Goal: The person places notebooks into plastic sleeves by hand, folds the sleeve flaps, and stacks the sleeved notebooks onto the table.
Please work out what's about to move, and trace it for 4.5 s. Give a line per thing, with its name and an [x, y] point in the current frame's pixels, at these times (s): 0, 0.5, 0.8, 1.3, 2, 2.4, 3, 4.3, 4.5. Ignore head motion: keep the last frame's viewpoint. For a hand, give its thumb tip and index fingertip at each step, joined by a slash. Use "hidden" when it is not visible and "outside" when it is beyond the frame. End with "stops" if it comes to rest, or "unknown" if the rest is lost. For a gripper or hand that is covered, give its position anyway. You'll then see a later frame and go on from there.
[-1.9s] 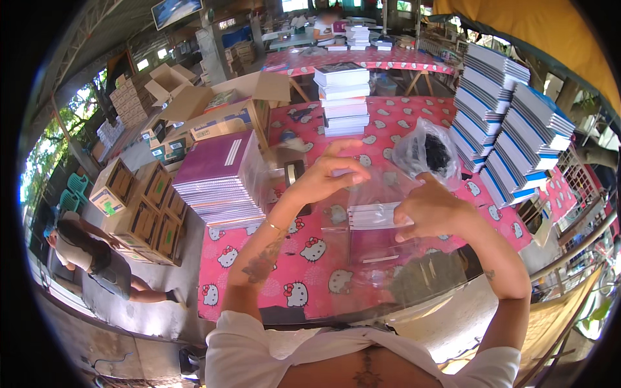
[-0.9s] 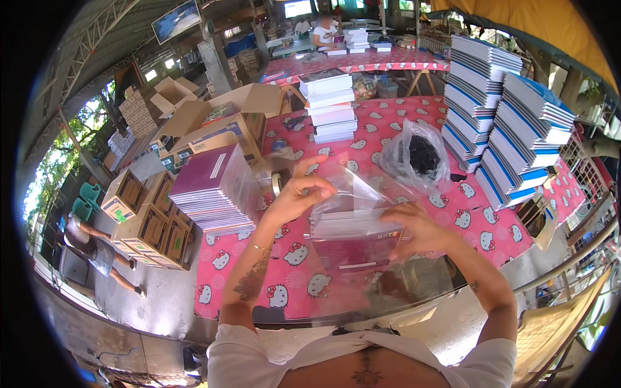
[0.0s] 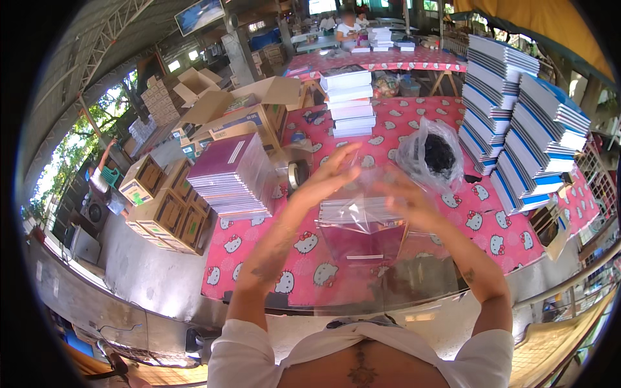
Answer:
left hand: [362, 181]/[361, 154] [340, 171]/[345, 164] [345, 192]/[350, 179] [341, 202]/[349, 194] [343, 222]/[344, 209] [348, 200]/[349, 194] [291, 195]/[290, 196] [331, 202]/[327, 194] [296, 198]/[292, 197]
right hand: [384, 205]/[377, 187] [360, 177]/[359, 172] [356, 172]/[361, 166] [378, 181]/[366, 161] [380, 227]/[380, 212] [378, 207]/[376, 194] [379, 203]/[378, 198] [381, 207]/[378, 184] [396, 226]/[395, 190]

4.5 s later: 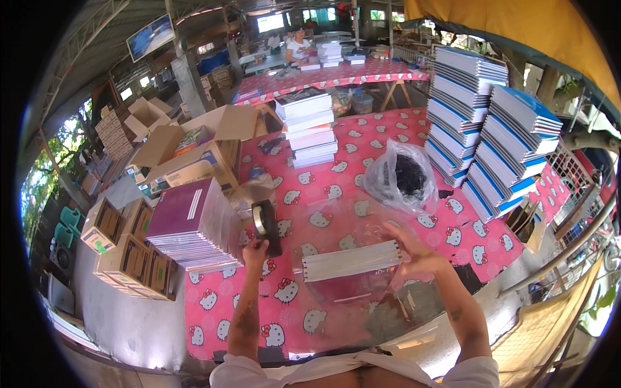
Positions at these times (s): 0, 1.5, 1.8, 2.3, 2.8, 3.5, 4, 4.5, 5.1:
plastic-wrapped purple notebook bundle: [352, 275] [351, 267] [323, 268] [161, 192] [164, 203] [175, 197] stops
blue-covered spiral notebook bundle: [527, 109] [527, 109] [527, 109] [527, 109] [527, 109] [527, 109] [534, 112] [530, 113] [515, 196]
left hand: [269, 241]/[264, 240] [321, 294]/[313, 266] [299, 283]/[280, 270] [142, 202]/[136, 212] [152, 222]/[147, 236] [231, 204]/[224, 185] [506, 123]/[489, 111] [528, 107]/[508, 105] [470, 170]/[466, 168]
right hand: [391, 271]/[382, 231] [379, 278]/[390, 242] [358, 226]/[353, 217] [361, 308]/[364, 275] [347, 304]/[354, 272] [401, 258]/[420, 232] [562, 120]/[554, 129] [561, 128]/[555, 136] [545, 210]/[537, 198]

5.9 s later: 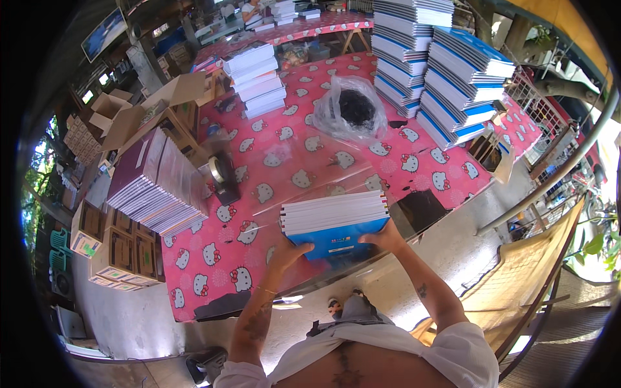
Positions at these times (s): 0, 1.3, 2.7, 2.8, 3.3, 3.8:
blue-covered spiral notebook bundle: [336, 225] [293, 184] [323, 208] stops
clear plastic wrapping sheet: hidden hidden [337, 252] [336, 252] [331, 226] [321, 210]
left hand: [311, 245]/[302, 222] [255, 210]/[232, 192] [293, 286]/[292, 277] [293, 282]/[293, 270] [263, 263]/[264, 260] [248, 215]/[250, 217]
right hand: [357, 239]/[367, 200] [335, 228]/[330, 205] [382, 257]/[381, 251] [380, 254]/[379, 246] [387, 219]/[389, 217] [326, 253]/[321, 231]

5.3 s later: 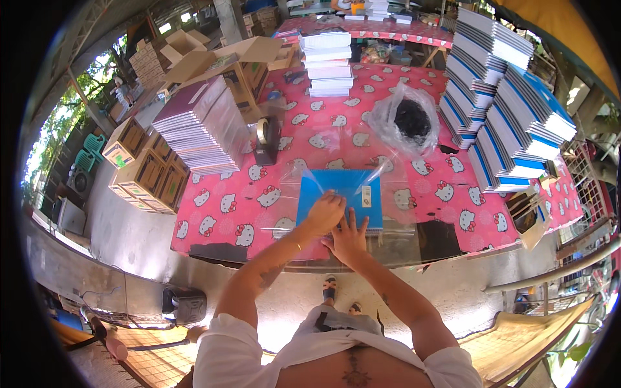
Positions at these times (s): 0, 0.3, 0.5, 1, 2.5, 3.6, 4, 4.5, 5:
left hand: [338, 211]/[343, 200] [337, 217]/[339, 211] [343, 211]/[346, 202] [336, 211]/[338, 201] [293, 180]/[296, 183] [342, 209]/[344, 202] [333, 220]/[335, 204] [257, 152]/[258, 152] [253, 164]/[251, 166]
right hand: [325, 241]/[331, 218] [338, 228]/[341, 212] [402, 176]/[405, 167] [353, 216]/[351, 203] [351, 209]/[349, 203] [330, 240]/[338, 211] [352, 236]/[353, 209] [352, 242]/[355, 214] [354, 242]/[355, 216]

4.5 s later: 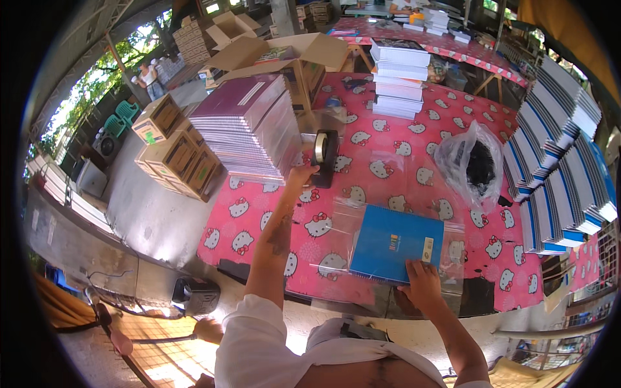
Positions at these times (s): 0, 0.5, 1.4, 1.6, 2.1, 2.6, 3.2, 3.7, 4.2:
blue-covered spiral notebook bundle: [398, 245] [398, 245] [400, 245] [400, 245] [408, 237] [407, 230] stops
left hand: [313, 168]/[313, 168] [306, 181]/[304, 182] [393, 274]/[382, 274] [387, 267]/[381, 266] [379, 249]/[374, 233] [359, 305]/[365, 273] [368, 298]/[378, 279] [370, 287]/[378, 275] [370, 259]/[363, 251]
right hand: [401, 289]/[410, 262] [403, 290]/[411, 265] [409, 233]/[414, 223] [425, 229]/[425, 224] [426, 257]/[434, 242] [407, 318]/[426, 289] [402, 313]/[417, 292] [404, 295]/[410, 283] [430, 276]/[437, 268]

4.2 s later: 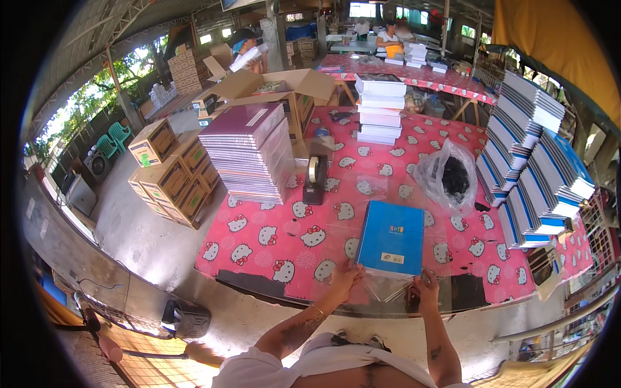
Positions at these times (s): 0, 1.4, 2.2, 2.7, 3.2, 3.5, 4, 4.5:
clear plastic wrapping sheet: [391, 247] [397, 241] [393, 236] [391, 238] [392, 239] [392, 235] [391, 234] [399, 214]
left hand: [360, 266]/[353, 261] [385, 274]/[386, 271] [384, 271]/[385, 263] [313, 188]/[308, 190] [306, 197]/[302, 198] [392, 258]/[388, 255] [380, 248]/[372, 220] [370, 227]/[369, 208]
right hand: [418, 277]/[424, 271] [396, 276]/[398, 264] [395, 271]/[398, 261] [395, 271]/[426, 246] [398, 272]/[428, 249] [396, 271]/[426, 249] [392, 262]/[420, 242] [426, 243]/[440, 218]

